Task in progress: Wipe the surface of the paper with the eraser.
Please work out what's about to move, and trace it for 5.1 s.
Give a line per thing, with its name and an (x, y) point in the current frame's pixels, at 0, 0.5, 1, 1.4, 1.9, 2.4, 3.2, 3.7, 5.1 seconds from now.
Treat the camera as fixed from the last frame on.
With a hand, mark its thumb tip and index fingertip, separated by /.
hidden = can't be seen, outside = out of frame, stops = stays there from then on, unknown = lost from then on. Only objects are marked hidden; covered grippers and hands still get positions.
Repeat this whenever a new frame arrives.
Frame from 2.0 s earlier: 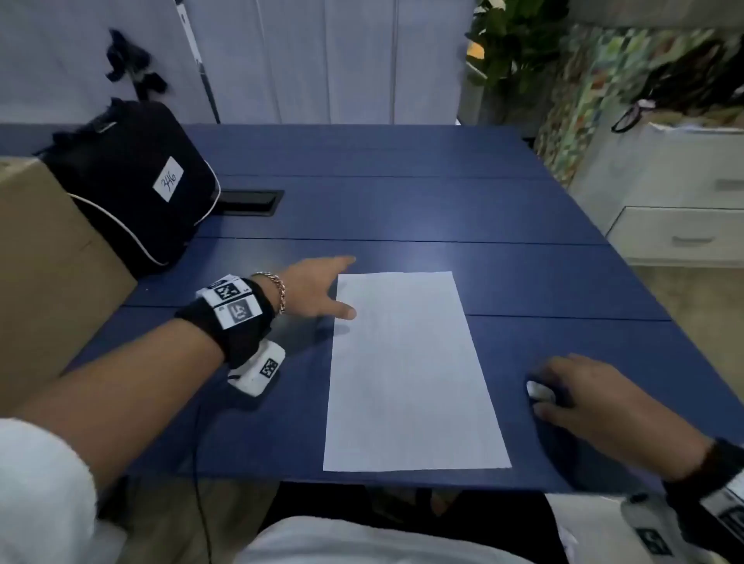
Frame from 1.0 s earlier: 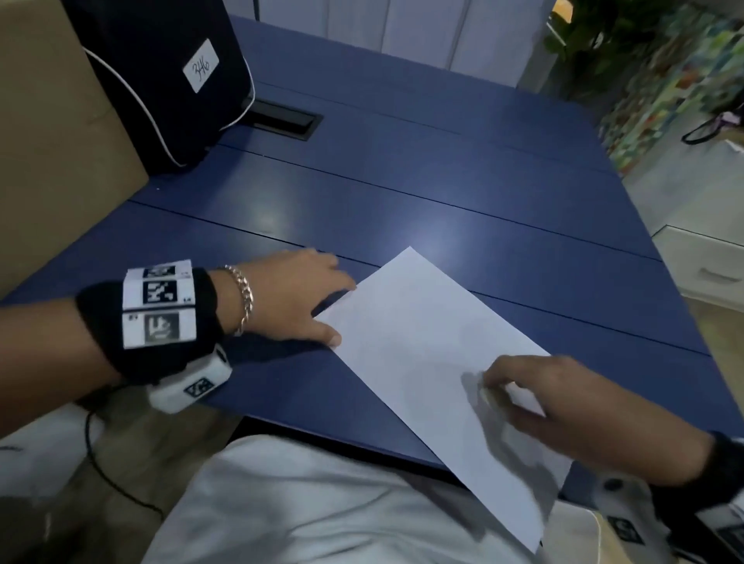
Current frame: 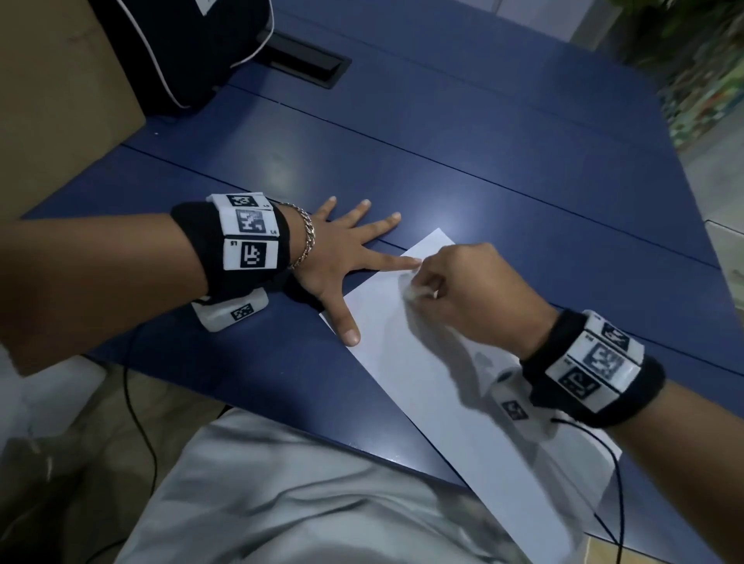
white sheet of paper: (463, 381) (463, 384) (461, 385) (463, 384) (471, 390) (472, 397) (462, 384) (435, 396) (435, 395)
small white eraser: (416, 291) (416, 290) (416, 289) (438, 292) (405, 303) (379, 353) (492, 303) (472, 273) (488, 297)
left hand: (353, 344)/(418, 256) (352, 344)/(417, 257) (354, 345)/(419, 256) (356, 344)/(421, 259) (357, 346)/(418, 268) (356, 347)/(416, 270) (426, 340)/(401, 285) (444, 352)/(454, 249) (438, 359)/(447, 238)
right hand: (425, 293)/(420, 301) (404, 340)/(401, 342) (425, 294)/(420, 298) (448, 297)/(441, 297) (412, 309)/(407, 307) (394, 361)/(397, 357) (499, 309)/(495, 307) (477, 280)/(470, 268) (494, 307)/(487, 295)

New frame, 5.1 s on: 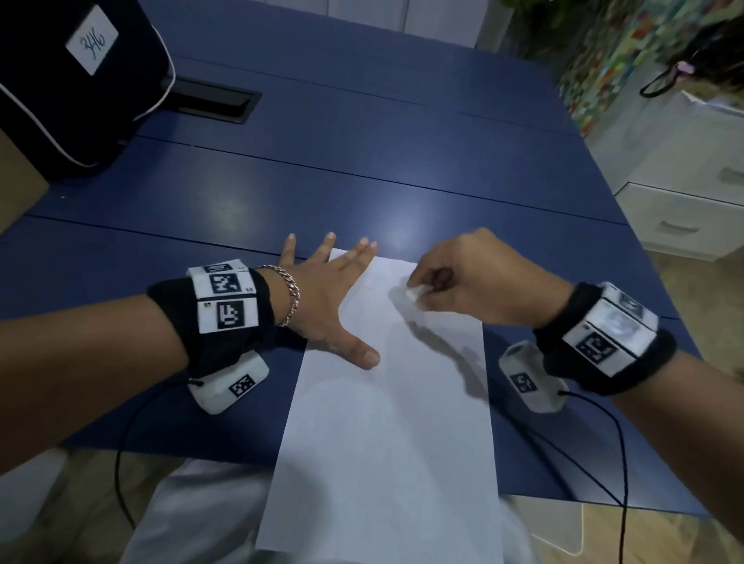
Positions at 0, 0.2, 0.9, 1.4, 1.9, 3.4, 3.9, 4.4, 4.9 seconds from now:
white sheet of paper: (391, 398) (392, 397) (422, 377) (420, 378) (421, 378) (419, 381) (417, 383) (395, 383) (393, 384)
small white eraser: (415, 293) (431, 339) (368, 296) (368, 301) (383, 293) (348, 286) (395, 279) (367, 265) (382, 280)
left hand: (377, 362)/(372, 245) (324, 347)/(340, 241) (352, 373)/(342, 260) (351, 377)/(342, 262) (348, 377)/(333, 257) (346, 381)/(332, 257) (342, 380)/(331, 257) (356, 369)/(348, 250) (358, 368)/(347, 252)
right hand: (422, 301)/(413, 291) (437, 346)/(431, 343) (378, 296)/(367, 297) (377, 304)/(369, 303) (393, 296)/(386, 293) (355, 296)/(346, 284) (403, 286)/(397, 274) (373, 270)/(367, 261) (389, 286)/(384, 276)

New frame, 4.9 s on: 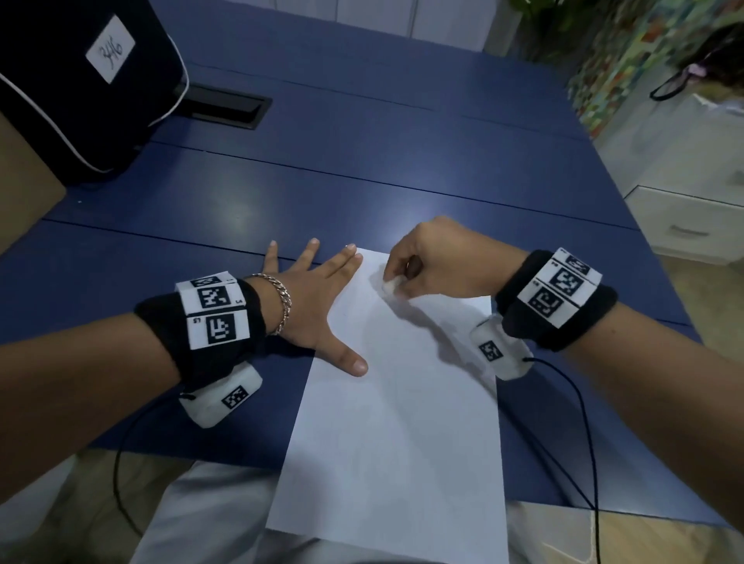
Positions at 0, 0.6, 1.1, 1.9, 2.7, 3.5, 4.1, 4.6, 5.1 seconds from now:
white sheet of paper: (402, 390) (402, 398) (433, 386) (464, 422) (459, 420) (479, 438) stops
small white eraser: (392, 285) (570, 290) (471, 396) (425, 336) (393, 350) (436, 364) (406, 350) (406, 361) (456, 345)
left hand: (368, 373)/(357, 257) (371, 358)/(377, 253) (379, 356)/(370, 269) (369, 383)/(401, 282) (365, 401)/(396, 279) (375, 410)/(385, 301) (375, 414)/(396, 308) (374, 415)/(394, 308) (374, 411)/(392, 302)
right hand: (399, 291)/(394, 282) (572, 302)/(573, 289) (483, 400)/(476, 403) (440, 343)/(429, 341) (411, 356)/(411, 355) (449, 372)/(441, 368) (425, 352)/(424, 352) (429, 370)/(424, 371) (469, 350)/(458, 345)

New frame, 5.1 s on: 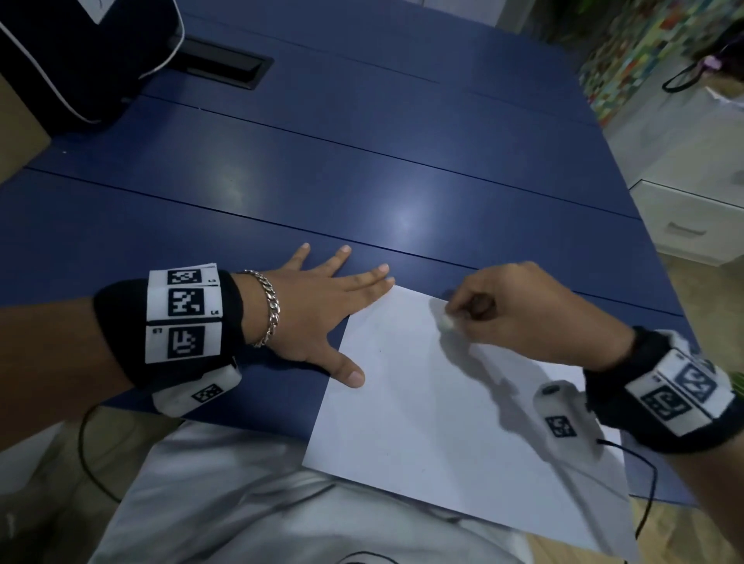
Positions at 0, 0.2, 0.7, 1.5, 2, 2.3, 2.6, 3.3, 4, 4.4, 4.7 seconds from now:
white sheet of paper: (467, 416) (464, 412) (465, 419) (462, 413) (475, 353) (467, 321) stops
small white eraser: (450, 321) (463, 333) (380, 309) (385, 370) (490, 367) (500, 338) (498, 338) (385, 361) (397, 338) (405, 365) (480, 326)
left hand: (363, 381)/(387, 275) (360, 373)/(380, 274) (354, 403)/(377, 277) (354, 406)/(379, 278) (359, 406)/(362, 304) (379, 439)/(388, 367) (370, 403)/(402, 285) (372, 410)/(401, 281) stops
right hand: (463, 326)/(452, 320) (469, 338)/(469, 335) (393, 313)/(383, 309) (399, 376)/(396, 371) (497, 371)/(491, 371) (506, 346)/(493, 336) (506, 342)/(492, 338) (405, 369)/(396, 368) (411, 349)/(402, 343) (417, 373)/(408, 368) (482, 339)/(472, 324)

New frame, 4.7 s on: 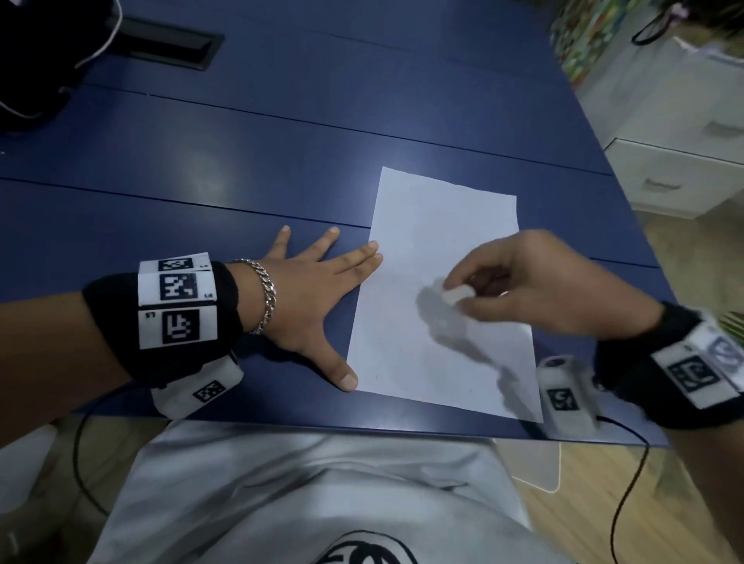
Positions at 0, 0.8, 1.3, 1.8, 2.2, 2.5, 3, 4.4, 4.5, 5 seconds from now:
white sheet of paper: (444, 288) (437, 299) (447, 348) (427, 352) (369, 351) (357, 348) (352, 344) (356, 347) stops
small white eraser: (457, 294) (489, 317) (445, 384) (496, 347) (430, 389) (476, 261) (438, 277) (439, 286) (442, 283) (433, 353)
left hand: (352, 391)/(375, 256) (365, 369)/(369, 307) (334, 338)/(344, 266) (367, 338)/(362, 269) (370, 330)/(363, 238) (410, 324)/(407, 216) (443, 344)/(428, 230) (446, 349)/(442, 240) (446, 349)/(442, 237) (327, 316)/(367, 208)
right hand: (460, 307)/(449, 293) (490, 325)/(479, 315) (457, 394)/(451, 391) (500, 357)/(492, 355) (441, 395)/(441, 398) (486, 270)/(480, 258) (448, 280)/(444, 273) (453, 283)/(447, 284) (455, 286)/(452, 289) (443, 358)/(435, 361)

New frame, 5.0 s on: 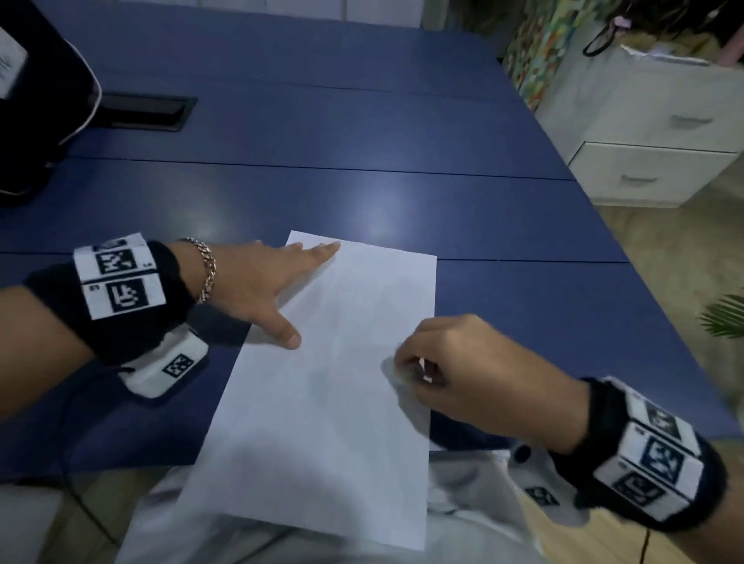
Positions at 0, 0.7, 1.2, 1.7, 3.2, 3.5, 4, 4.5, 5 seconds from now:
white sheet of paper: (335, 374) (368, 365) (367, 365) (388, 361) (394, 352) (360, 351) stops
small white eraser: (407, 371) (344, 275) (336, 306) (390, 293) (382, 262) (397, 267) (376, 267) (373, 296) (385, 277)
left hand: (303, 347)/(334, 240) (327, 372)/(327, 255) (327, 373)/(329, 255) (341, 350)/(316, 277) (352, 351)/(363, 250) (318, 323)/(346, 226) (336, 360)/(359, 252) (337, 361)/(361, 250) (337, 364)/(367, 255)
right hand: (416, 375)/(410, 379) (354, 277)/(345, 274) (354, 304)/(355, 308) (397, 295)/(390, 295) (389, 268)/(383, 267) (404, 268)/(394, 265) (383, 266)/(372, 270) (387, 299)/(382, 305) (396, 280)/(398, 281)

